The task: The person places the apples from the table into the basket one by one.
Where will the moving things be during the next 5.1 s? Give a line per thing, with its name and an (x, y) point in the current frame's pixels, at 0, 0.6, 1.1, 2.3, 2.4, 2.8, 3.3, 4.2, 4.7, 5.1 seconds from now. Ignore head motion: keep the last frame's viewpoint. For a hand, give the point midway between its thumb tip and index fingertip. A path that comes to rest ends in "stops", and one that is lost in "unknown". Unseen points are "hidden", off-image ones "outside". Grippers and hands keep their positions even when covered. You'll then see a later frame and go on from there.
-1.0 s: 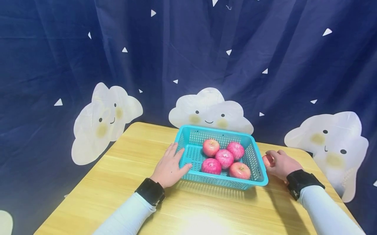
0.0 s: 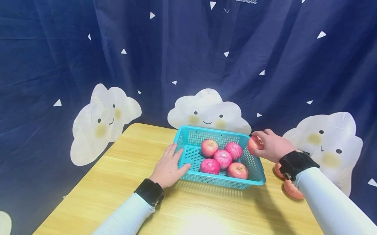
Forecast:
red-yellow apple: (256, 146) (233, 142) (218, 144) (201, 150) (200, 151) (198, 154) (198, 157) stops
right hand: (252, 145) (230, 143) (215, 144) (196, 149) (195, 150) (194, 153) (195, 157) (199, 155) (214, 148) (228, 146)

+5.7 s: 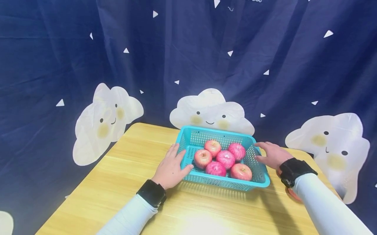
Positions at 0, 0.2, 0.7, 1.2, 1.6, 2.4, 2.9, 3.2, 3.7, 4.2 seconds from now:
red-yellow apple: (282, 172) (282, 172) (282, 172) (282, 172) (289, 171) (287, 170) (281, 165) (277, 158) (265, 147) (247, 140)
right hand: (254, 152) (260, 153) (274, 159) (284, 164) (285, 165) (283, 166) (280, 161) (275, 155) (261, 144) (244, 138)

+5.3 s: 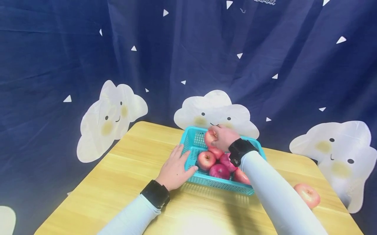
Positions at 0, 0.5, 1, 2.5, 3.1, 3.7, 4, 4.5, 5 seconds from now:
red-yellow apple: (212, 138) (203, 139) (200, 142) (200, 148) stops
right hand: (210, 136) (200, 137) (195, 139) (203, 140) (223, 144) (251, 151) (260, 157) (286, 173) (297, 184)

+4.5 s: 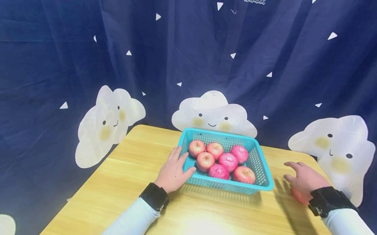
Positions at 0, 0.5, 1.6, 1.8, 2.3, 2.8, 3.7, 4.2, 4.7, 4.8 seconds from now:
red-yellow apple: (303, 195) (303, 195) (296, 183) (292, 174) (269, 159) (240, 152) (202, 157) (195, 159) (192, 162) (191, 164)
right hand: (284, 171) (295, 182) (292, 178) (287, 170) (263, 156) (238, 149) (199, 155) (191, 160) (189, 165) (190, 167)

